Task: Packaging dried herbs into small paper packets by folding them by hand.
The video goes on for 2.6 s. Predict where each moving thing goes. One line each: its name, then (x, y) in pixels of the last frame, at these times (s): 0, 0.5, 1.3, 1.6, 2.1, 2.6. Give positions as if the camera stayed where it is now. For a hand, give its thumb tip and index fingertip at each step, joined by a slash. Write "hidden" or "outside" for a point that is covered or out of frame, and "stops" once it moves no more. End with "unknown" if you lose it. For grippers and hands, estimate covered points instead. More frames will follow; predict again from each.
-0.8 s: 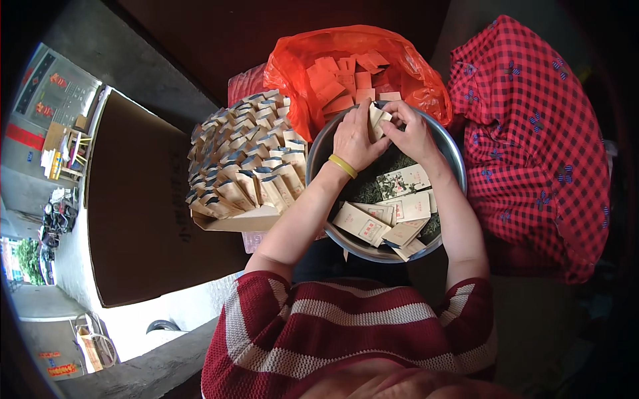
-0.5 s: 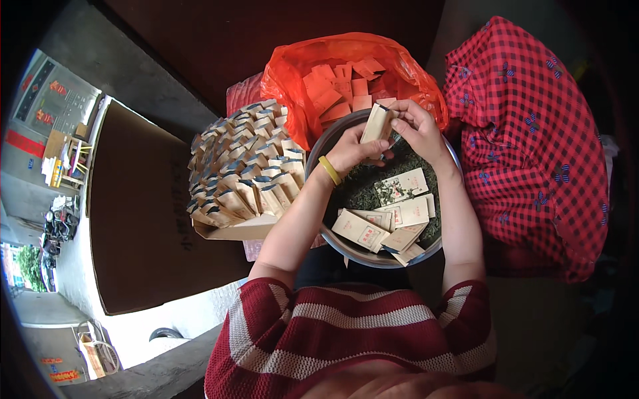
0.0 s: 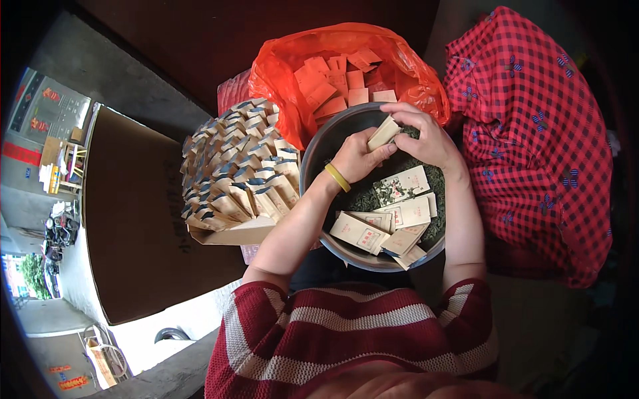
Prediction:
small tan paper packet: (383, 134) (390, 136) (379, 133) (380, 135) (375, 123) (374, 132)
left hand: (395, 150)/(389, 148) (389, 154)/(383, 140) (386, 146)/(371, 137) (388, 148)/(376, 138) (373, 121)/(380, 136) (373, 125)/(376, 120)
right hand: (399, 138)/(393, 128) (386, 151)/(383, 124) (390, 132)/(401, 124) (386, 143)/(399, 137) (392, 127)/(394, 113) (386, 126)/(385, 114)

